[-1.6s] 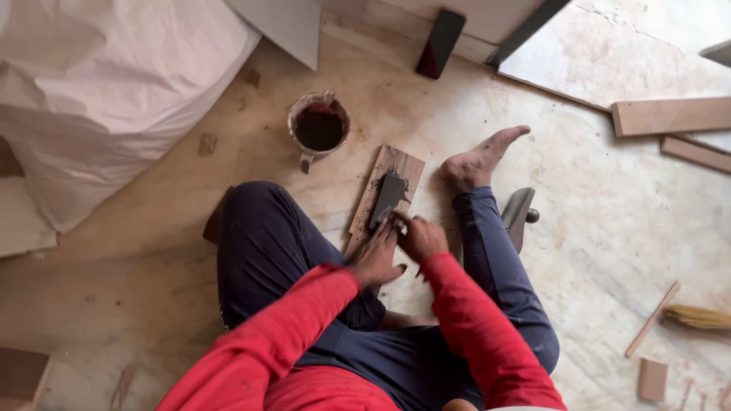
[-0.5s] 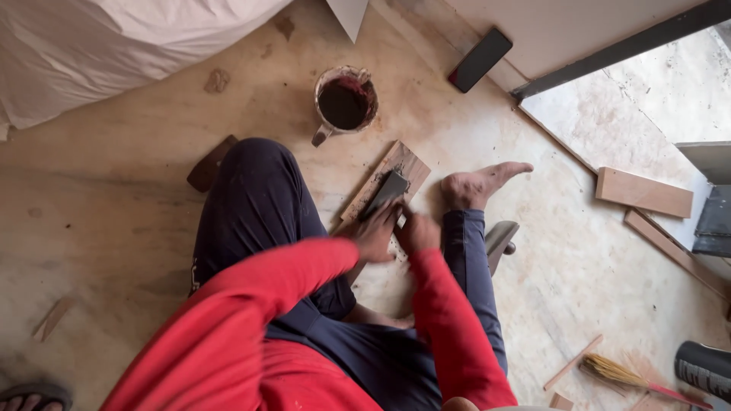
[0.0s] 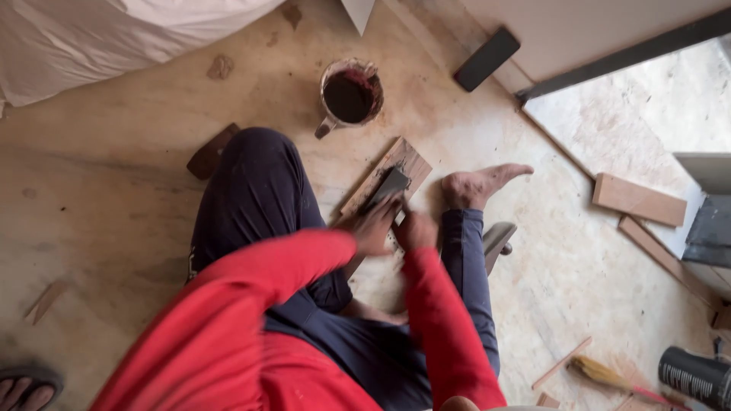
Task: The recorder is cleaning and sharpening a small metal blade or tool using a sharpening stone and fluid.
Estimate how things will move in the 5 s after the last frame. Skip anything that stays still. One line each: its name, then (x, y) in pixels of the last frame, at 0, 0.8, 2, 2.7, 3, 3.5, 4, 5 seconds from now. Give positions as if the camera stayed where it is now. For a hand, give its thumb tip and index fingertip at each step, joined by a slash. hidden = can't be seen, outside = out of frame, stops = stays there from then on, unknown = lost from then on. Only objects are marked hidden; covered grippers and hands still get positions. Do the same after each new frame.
left hand: (394, 252)/(396, 204) (389, 253)/(394, 208) (400, 252)/(407, 205) (399, 245)/(413, 199) (392, 251)/(406, 198) (390, 232)/(404, 194) (394, 241)/(410, 191) (380, 237)/(398, 198)
right hand: (391, 215)/(396, 200) (385, 222)/(392, 205) (403, 217)/(410, 204) (403, 217)/(411, 208) (395, 218)/(404, 204) (395, 222)/(402, 205) (391, 221)/(399, 206) (383, 224)/(394, 205)

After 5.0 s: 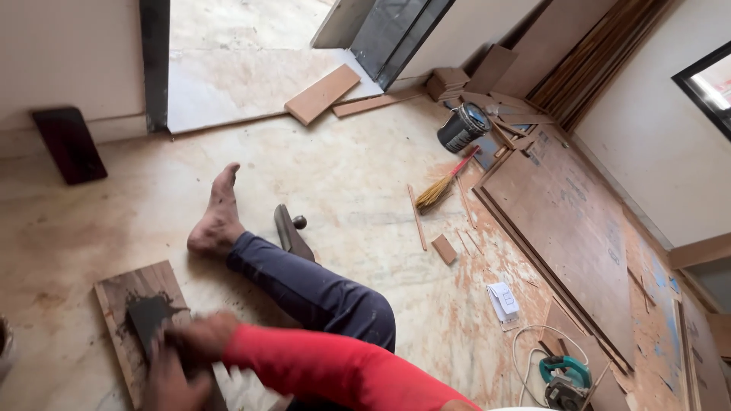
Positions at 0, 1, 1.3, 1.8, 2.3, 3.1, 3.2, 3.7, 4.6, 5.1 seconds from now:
slotted metal plane blade: (178, 346) (163, 331) (159, 326) (166, 330) (173, 330) (106, 340) (63, 351) outside (161, 337) (201, 349)
left hand: (202, 364)/(167, 325) (220, 387)/(200, 350) (176, 357)/(153, 325) (193, 352)/(150, 324) (201, 351)/(160, 325) (190, 410)/(173, 395) outside/(199, 395) outside/(181, 401) (189, 397)/(182, 391) (172, 360)/(143, 346)
right hand: (178, 363)/(167, 338) (192, 361)/(178, 344) (160, 341)/(151, 325) (156, 340)/(148, 325) (165, 341)/(153, 326) (104, 364)/(99, 318) (68, 380)/(54, 330) outside (166, 351)/(159, 323) (206, 373)/(209, 331)

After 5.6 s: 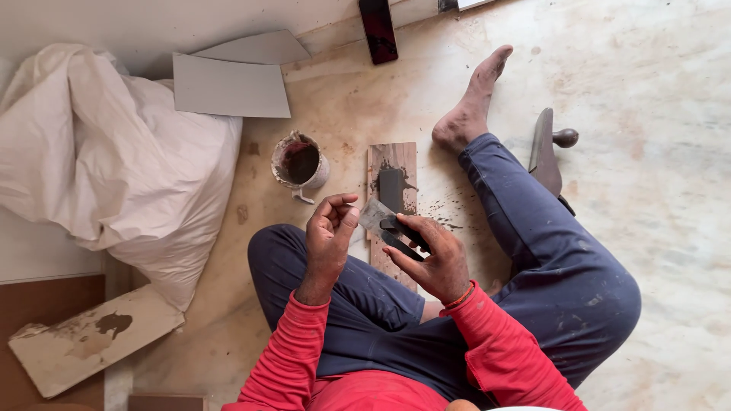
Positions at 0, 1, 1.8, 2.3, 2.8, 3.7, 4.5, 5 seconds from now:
slotted metal plane blade: (391, 229) (401, 262) (401, 266) (387, 266) (402, 223) (384, 212) (387, 206) (389, 206)
left hand: (356, 212)/(354, 198) (383, 255)/(369, 209) (380, 251)/(366, 209) (370, 246)/(372, 211) (358, 229)/(352, 201) (403, 256)/(384, 212) (399, 242)/(380, 201) (402, 239)/(380, 199)
right hand: (387, 251)/(400, 216) (423, 250)/(392, 254) (425, 259)/(381, 255) (406, 261)/(373, 250) (401, 237)/(404, 215) (380, 218)/(374, 200) (377, 211)/(375, 194) (381, 211)/(376, 195)

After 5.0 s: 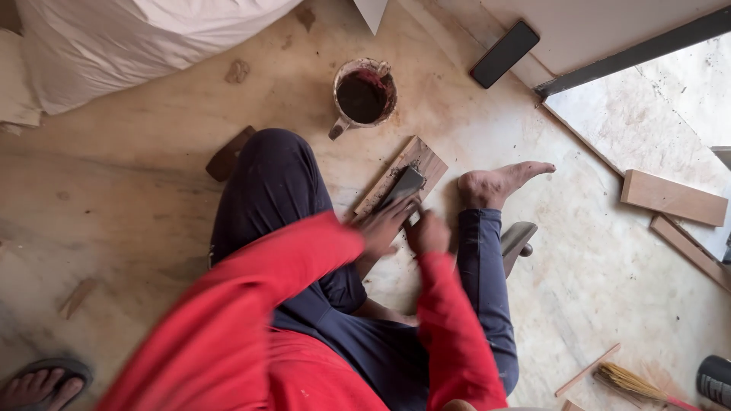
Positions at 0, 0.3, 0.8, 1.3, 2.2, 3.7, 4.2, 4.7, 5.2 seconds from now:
slotted metal plane blade: (413, 216) (422, 196) (428, 194) (422, 194) (411, 216) (409, 206) (413, 215) (455, 292) (475, 332)
left hand: (399, 249)/(409, 203) (415, 237)/(418, 194) (416, 239)/(423, 193) (413, 234)/(418, 192) (400, 250)/(407, 205) (400, 240)/(404, 198) (400, 248)/(409, 205) (385, 214)/(387, 194) (406, 240)/(414, 219)
right hand: (405, 216)/(411, 198) (416, 200)/(420, 185) (420, 197)/(423, 183) (419, 197)/(421, 184) (401, 215)/(410, 195) (401, 210)/(407, 187) (407, 221)/(419, 199) (440, 304)/(469, 277) (461, 349)/(488, 314)

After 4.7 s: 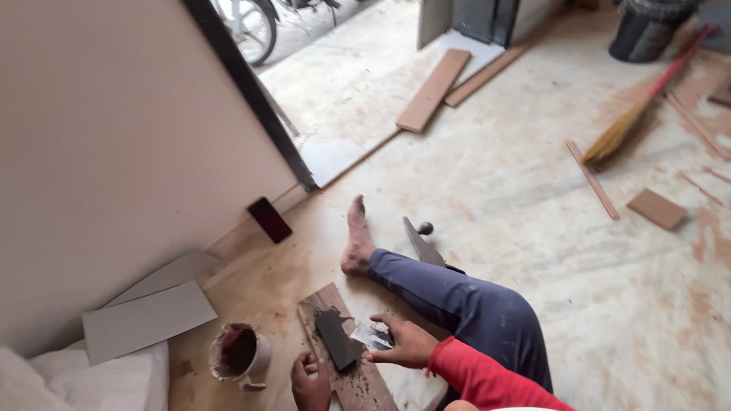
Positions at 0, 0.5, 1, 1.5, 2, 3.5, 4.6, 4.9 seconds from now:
slotted metal plane blade: (373, 337) (393, 341) (388, 335) (390, 337) (389, 339) (385, 343) stops
left hand: (328, 360)/(314, 351) (357, 347)/(340, 334) (355, 345)/(334, 337) (363, 350)/(338, 340) (365, 350)/(338, 338) (366, 352)/(336, 343) (355, 355)/(326, 343) (354, 356)/(327, 342)
right hand: (370, 360)/(372, 316) (395, 365)/(389, 319) (391, 359)/(387, 316) (389, 357)/(389, 319) (390, 360)/(389, 321) (386, 363)/(385, 322) (380, 364)/(379, 324) (379, 364)/(378, 324)

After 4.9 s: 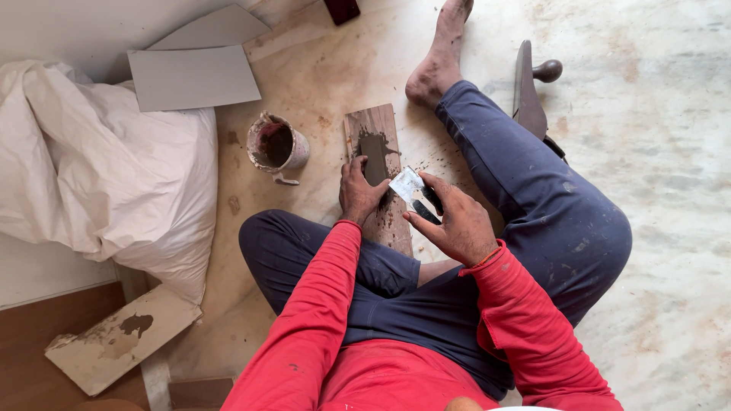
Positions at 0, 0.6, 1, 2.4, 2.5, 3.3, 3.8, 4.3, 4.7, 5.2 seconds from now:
slotted metal plane blade: (417, 194) (416, 194) (417, 194) (381, 213) (384, 208) (391, 201) (386, 218) (367, 205) (370, 182) (367, 196)
left hand: (388, 182)/(364, 157) (387, 181)/(363, 156) (379, 165)/(353, 148) (269, 138)/(274, 134) (266, 128)/(266, 126) (355, 186)/(355, 177) (344, 186)/(344, 179) (356, 205)/(358, 196) (387, 216)/(362, 179) (389, 232)/(364, 191)
right hand: (406, 216)/(423, 172) (404, 214)/(420, 173) (404, 213)/(421, 173) (372, 232)/(381, 194) (375, 228)/(385, 191) (379, 223)/(390, 187) (392, 202)/(372, 204) (359, 216)/(355, 192) (363, 182)/(356, 169) (361, 200)/(350, 184)

